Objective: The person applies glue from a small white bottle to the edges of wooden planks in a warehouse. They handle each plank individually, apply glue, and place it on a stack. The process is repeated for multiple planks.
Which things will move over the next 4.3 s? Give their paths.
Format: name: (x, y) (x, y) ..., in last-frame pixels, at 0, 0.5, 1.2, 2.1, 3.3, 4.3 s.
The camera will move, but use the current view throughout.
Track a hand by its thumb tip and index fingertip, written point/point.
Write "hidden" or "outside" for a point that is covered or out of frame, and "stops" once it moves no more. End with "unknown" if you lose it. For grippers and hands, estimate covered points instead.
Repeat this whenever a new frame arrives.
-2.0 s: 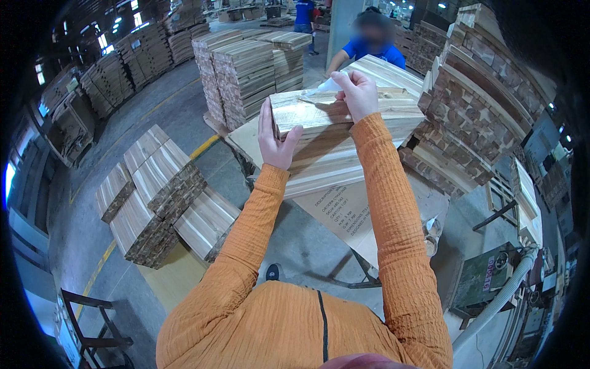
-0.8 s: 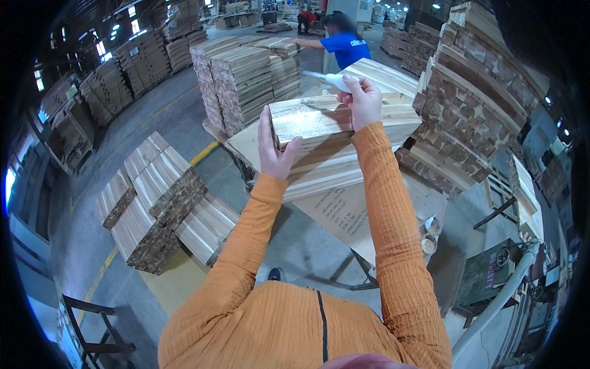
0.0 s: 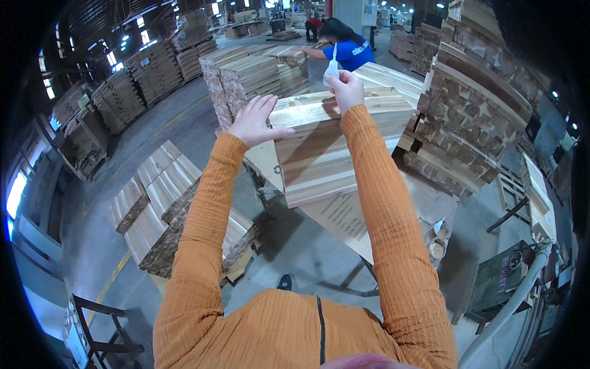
small white glue bottle: (332, 72) (324, 71) (328, 72) (335, 80) (337, 81) (329, 84)
bundle of striped wooden panels: (330, 144) (325, 141) (329, 139) (314, 133) (322, 136) (319, 136)
left hand: (289, 134)/(272, 98) (286, 128)/(276, 95) (290, 122)/(269, 88) (301, 134)/(274, 100) (288, 142)/(289, 87) (288, 112)/(285, 83)

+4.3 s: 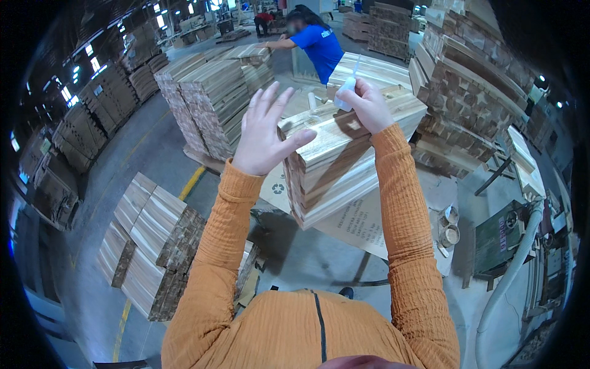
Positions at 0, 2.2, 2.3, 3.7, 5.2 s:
small white glue bottle: (346, 93) (353, 94) (353, 93) (289, 123) (308, 123)
bundle of striped wooden panels: (343, 157) (341, 158) (341, 158) (331, 150) (337, 149)
left hand: (313, 138)/(295, 98) (293, 117)/(288, 101) (295, 125)/(282, 98) (334, 161)/(279, 127) (334, 161)/(281, 126)
right hand: (340, 92)/(338, 89) (341, 92)/(338, 90) (342, 91)/(339, 90) (319, 111)/(319, 113) (330, 114)/(327, 117)

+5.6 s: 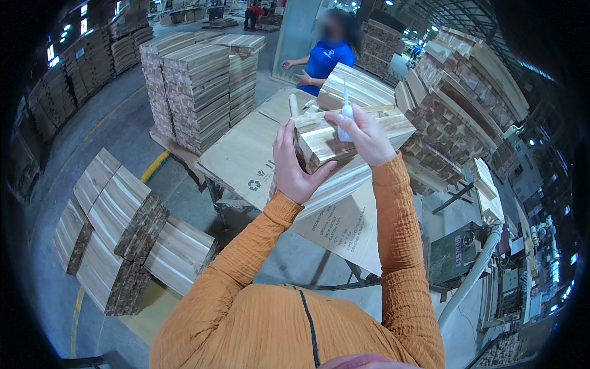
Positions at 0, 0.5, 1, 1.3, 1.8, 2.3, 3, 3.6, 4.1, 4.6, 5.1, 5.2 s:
small white glue bottle: (346, 122) (348, 127) (400, 142) (420, 219) (408, 261) stops
bundle of striped wooden panels: (339, 155) (340, 154) (344, 153) (355, 157) (345, 158) (346, 164) (416, 221) (377, 253) (357, 256) (277, 265) (118, 309) (109, 314)
left hand: (333, 165)/(288, 124) (332, 165)/(287, 123) (329, 162)/(286, 123) (321, 158)/(285, 120) (308, 150)/(280, 119) (310, 165)/(278, 127) (359, 263)/(336, 226) (298, 232)/(289, 237) (301, 235)/(292, 237) (228, 283)/(224, 283) (141, 352)/(143, 345) (136, 357)/(137, 351)
right hand: (333, 116)/(329, 121) (338, 122)/(329, 124) (401, 136)/(388, 134) (423, 213)/(417, 213) (404, 256)/(408, 259) (407, 268)/(415, 263) (416, 212)/(414, 198) (423, 249)/(407, 243) (417, 253)/(406, 247) (354, 227)/(342, 219) (148, 246)/(146, 254) (131, 255)/(132, 265)

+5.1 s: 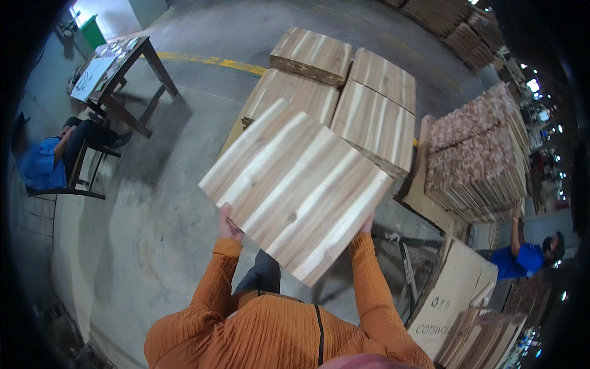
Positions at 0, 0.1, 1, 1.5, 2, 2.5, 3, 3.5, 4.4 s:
bundle of striped wooden panels: (295, 189) (273, 165) (278, 112) (299, 95) (318, 86) stops
bundle of wooden panels with a chalk-marked knot: (501, 354) (501, 354) (501, 354) (501, 354) (501, 354) (501, 354) (501, 354) (503, 352) (496, 340)
left hand: (228, 204)/(235, 197) (214, 190)/(221, 184) (241, 148)/(243, 147) (260, 110)/(259, 119) (350, 183)/(352, 182) (398, 308)/(401, 308) (421, 330)/(417, 329) (518, 311)/(509, 305) (513, 323)/(510, 313)
right hand: (372, 203)/(357, 195) (349, 172)/(333, 168) (331, 154)/(325, 154) (349, 183)/(342, 184) (404, 206)/(390, 189) (408, 332)/(406, 316) (385, 363)/(387, 352) outside/(420, 363) outside

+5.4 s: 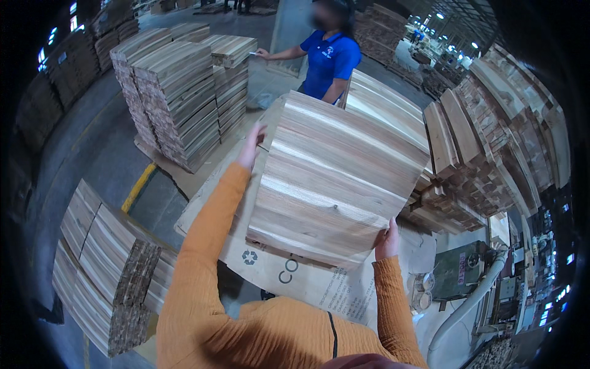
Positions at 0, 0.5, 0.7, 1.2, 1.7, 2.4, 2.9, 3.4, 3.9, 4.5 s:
bundle of wooden panels with a chalk-marked knot: (336, 180) (330, 202) (332, 218) (336, 280) outside outside outside outside outside outside
left hand: (259, 123)/(270, 125) (260, 124)/(287, 123) (210, 190)/(234, 170) outside/(225, 319) outside outside outside outside/(268, 368) outside outside
right hand: (395, 221)/(386, 215) (403, 241)/(391, 232) (406, 252)/(394, 244) (397, 259)/(392, 246) (405, 315)/(401, 316) (434, 307)/(432, 300) (424, 278)/(426, 272) (422, 277)/(428, 273) (420, 280)/(426, 277) (420, 280)/(426, 270)

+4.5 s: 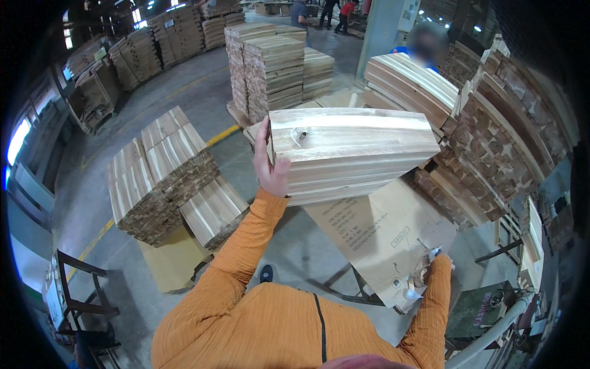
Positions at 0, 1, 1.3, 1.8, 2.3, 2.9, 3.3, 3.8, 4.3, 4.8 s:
small white glue bottle: (411, 294) (411, 294) (411, 294) (411, 294) (411, 294) (411, 294) (411, 294) (413, 294) (419, 295) (452, 159)
bundle of wooden panels with a chalk-marked knot: (348, 152) (332, 147) (333, 145) (330, 150) (330, 151) (337, 153) (345, 144) (346, 144) (348, 145) (339, 145)
left hand: (284, 157)/(267, 119) (282, 135)/(262, 108) (285, 136)/(265, 109) (283, 137)/(263, 109) (284, 138)/(264, 110) (269, 138)/(256, 112) (257, 124)/(255, 102) unknown
right hand: (433, 262)/(442, 256) (349, 114)/(350, 112) (302, 117)/(303, 115) (311, 127)/(300, 118) (308, 139)/(300, 118) (390, 138)/(388, 130) (465, 269)/(454, 274) (411, 294)/(415, 301) (412, 292)/(413, 300) (451, 163)/(448, 156)

